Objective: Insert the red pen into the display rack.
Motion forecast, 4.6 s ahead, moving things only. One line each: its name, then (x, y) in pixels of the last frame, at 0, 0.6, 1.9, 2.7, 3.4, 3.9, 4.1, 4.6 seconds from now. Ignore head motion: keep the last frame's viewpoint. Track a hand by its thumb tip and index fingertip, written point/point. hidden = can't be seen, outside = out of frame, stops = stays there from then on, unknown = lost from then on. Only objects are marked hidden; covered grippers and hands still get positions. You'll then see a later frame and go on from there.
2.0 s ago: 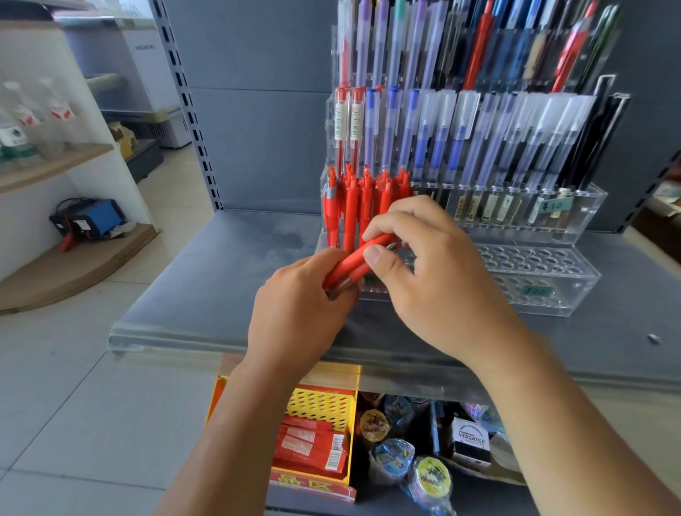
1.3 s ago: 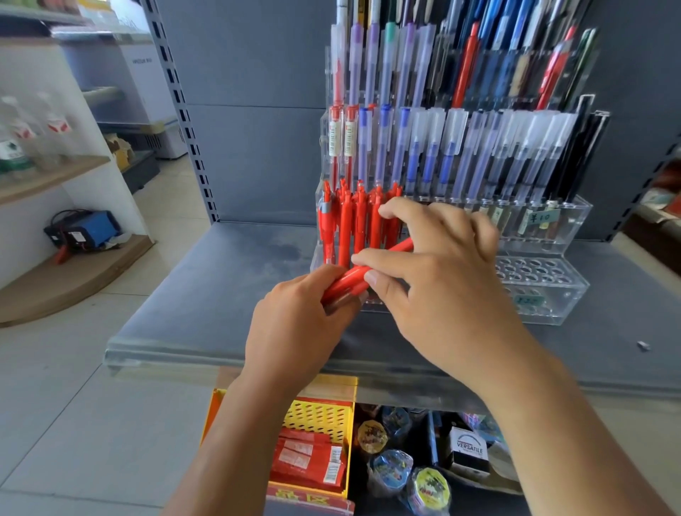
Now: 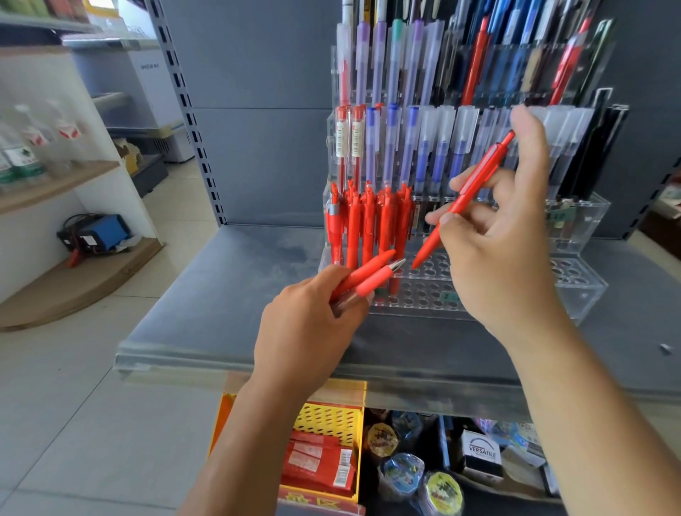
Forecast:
solid red click pen: (464, 199) (440, 201) (419, 233) stops
red pen with rubber grip: (363, 289) (362, 290) (361, 288) (371, 296) (380, 286) (407, 252) (438, 229) (516, 179)
solid red click pen: (358, 277) (358, 276) (358, 275) (357, 290) (347, 297) (338, 294) (346, 273) (344, 271)
left hand: (377, 292)/(362, 279) (379, 292)/(361, 279) (375, 290)/(361, 281) (379, 299)/(379, 275) (358, 299)/(360, 290) (361, 285)/(360, 284) (358, 277)/(349, 279) (354, 275)/(345, 273)
right hand: (451, 210)/(511, 106) (422, 212)/(474, 112) (414, 232)/(407, 179) (392, 288)/(383, 276) (378, 296)/(366, 280) (414, 260)/(395, 248) (446, 233)/(433, 216) (503, 187)/(554, 101)

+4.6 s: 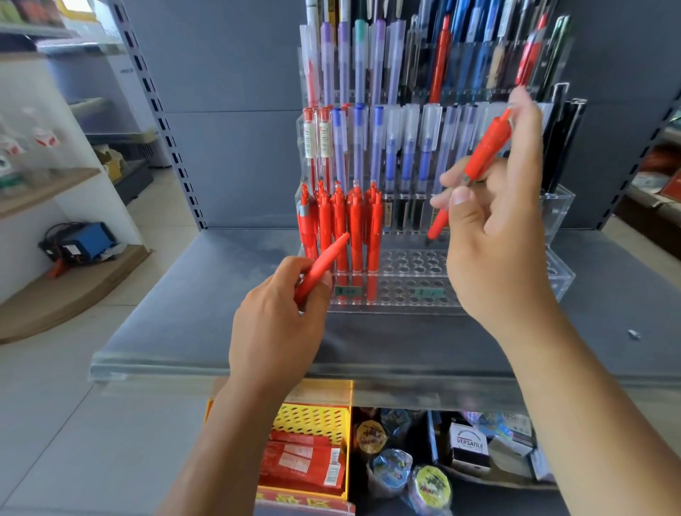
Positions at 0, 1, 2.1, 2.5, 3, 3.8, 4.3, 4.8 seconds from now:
red pen with rubber grip: (471, 176) (400, 198) (389, 208) stops
solid red click pen: (318, 271) (321, 271) (326, 275) (331, 277) (334, 282) (347, 273) (379, 245) (469, 186)
left hand: (327, 275)/(320, 273) (328, 276)/(324, 274) (343, 274)/(330, 281) (346, 274)/(332, 280) (350, 284)/(336, 281) (351, 283)/(336, 281) (348, 282)/(335, 290) (347, 282)/(330, 294)
right hand: (466, 183)/(508, 97) (399, 197)/(426, 112) (396, 213)/(396, 149) (357, 276)/(341, 254) (348, 279)/(342, 257) (358, 277)/(344, 258) (395, 243)/(379, 232) (458, 201)/(491, 139)

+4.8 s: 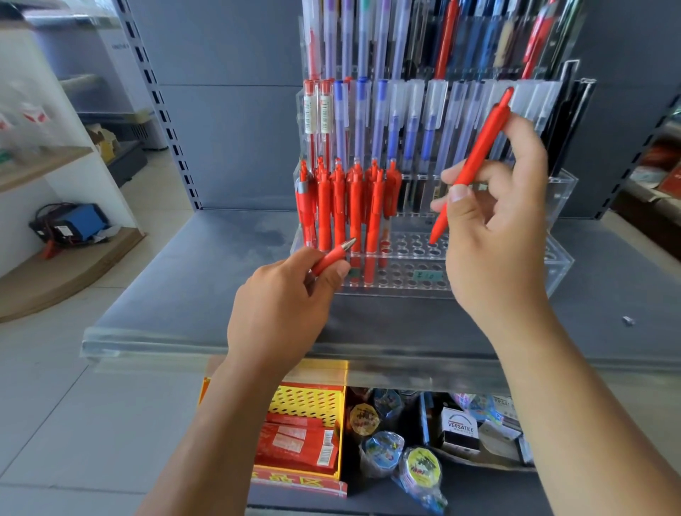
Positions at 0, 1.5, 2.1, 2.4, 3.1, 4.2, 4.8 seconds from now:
solid red click pen: (472, 165) (383, 206) (389, 195) stops
red pen with rubber grip: (325, 263) (326, 264) (327, 263) (335, 271) (355, 258) (461, 171) (421, 187)
left hand: (345, 262)/(328, 275) (346, 261)/(330, 269) (349, 262)/(335, 263) (356, 274)/(348, 260) (345, 269)/(341, 275) (336, 257)/(320, 290) (335, 257)/(319, 292)
right hand: (461, 180)/(497, 116) (388, 217)/(383, 158) (380, 253)/(365, 238) (360, 270)/(345, 245) (378, 260)/(364, 248) (455, 184)/(476, 127) (406, 201)/(455, 110)

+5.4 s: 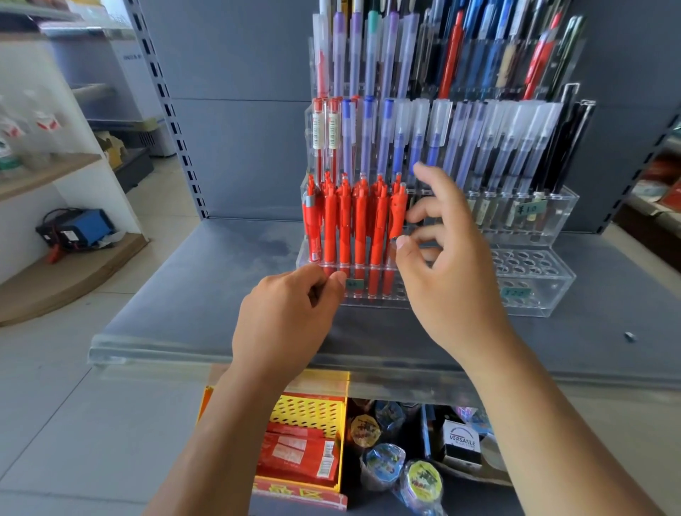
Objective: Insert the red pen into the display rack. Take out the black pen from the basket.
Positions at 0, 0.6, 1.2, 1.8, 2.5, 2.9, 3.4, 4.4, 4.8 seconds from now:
left hand: (342, 269)/(327, 301) (339, 290)/(312, 331) (382, 422)/(347, 456) outside outside outside outside outside outside
right hand: (401, 236)/(413, 166) (423, 294)/(419, 240) (404, 454)/(379, 430) outside outside outside outside outside outside

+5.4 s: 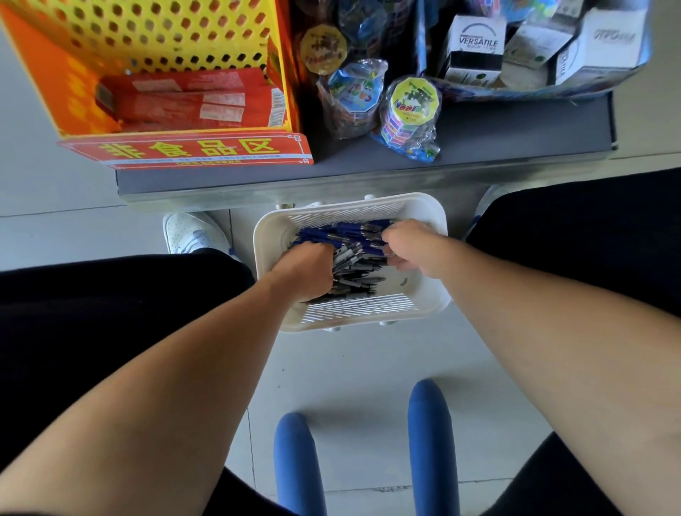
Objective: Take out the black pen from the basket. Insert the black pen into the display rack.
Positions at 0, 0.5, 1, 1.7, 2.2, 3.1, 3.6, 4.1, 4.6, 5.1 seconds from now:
bunch of black pens: (343, 261) (320, 263) hidden hidden hidden hidden hidden hidden hidden hidden
left hand: (317, 268)/(325, 269) (306, 248)/(305, 242) (164, 8)/outside unknown
right hand: (393, 242)/(386, 244) (396, 217)/(388, 226) (459, 13)/(437, 39) unknown

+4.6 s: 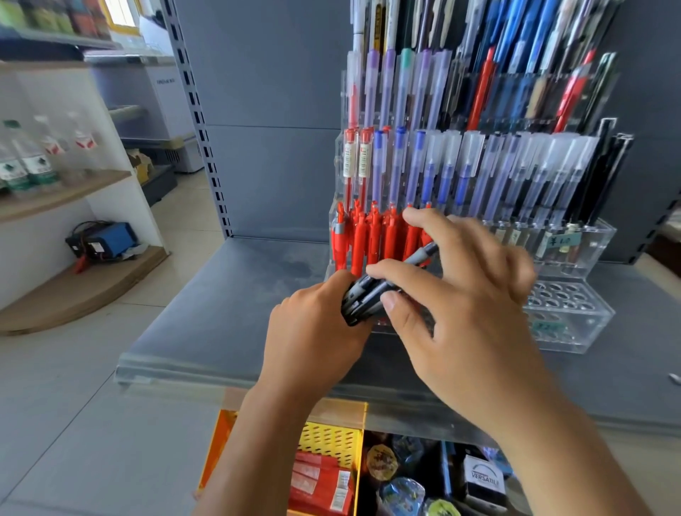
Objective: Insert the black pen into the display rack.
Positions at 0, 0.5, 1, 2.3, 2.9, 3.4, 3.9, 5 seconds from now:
black and grey pen: (398, 271) (409, 280) (456, 245) (467, 217) (438, 252) hidden hidden (442, 255)
black and grey pen: (358, 290) (369, 294) (366, 279) (358, 276) (359, 277) (364, 279) (397, 272) (506, 196)
left hand: (375, 309)/(363, 294) (376, 316)/(359, 311) (372, 308)/(349, 308) (369, 298)/(350, 305) (371, 299)/(351, 302) (371, 303)/(352, 305) (373, 311)/(356, 309) (373, 311)/(350, 316)
right hand: (392, 292)/(378, 268) (420, 278)/(406, 273) (486, 234)/(464, 228) (447, 236)/(495, 146) (455, 253)/(434, 196) (416, 251)/(394, 228) (422, 254)/(413, 247) (514, 200)/(522, 171)

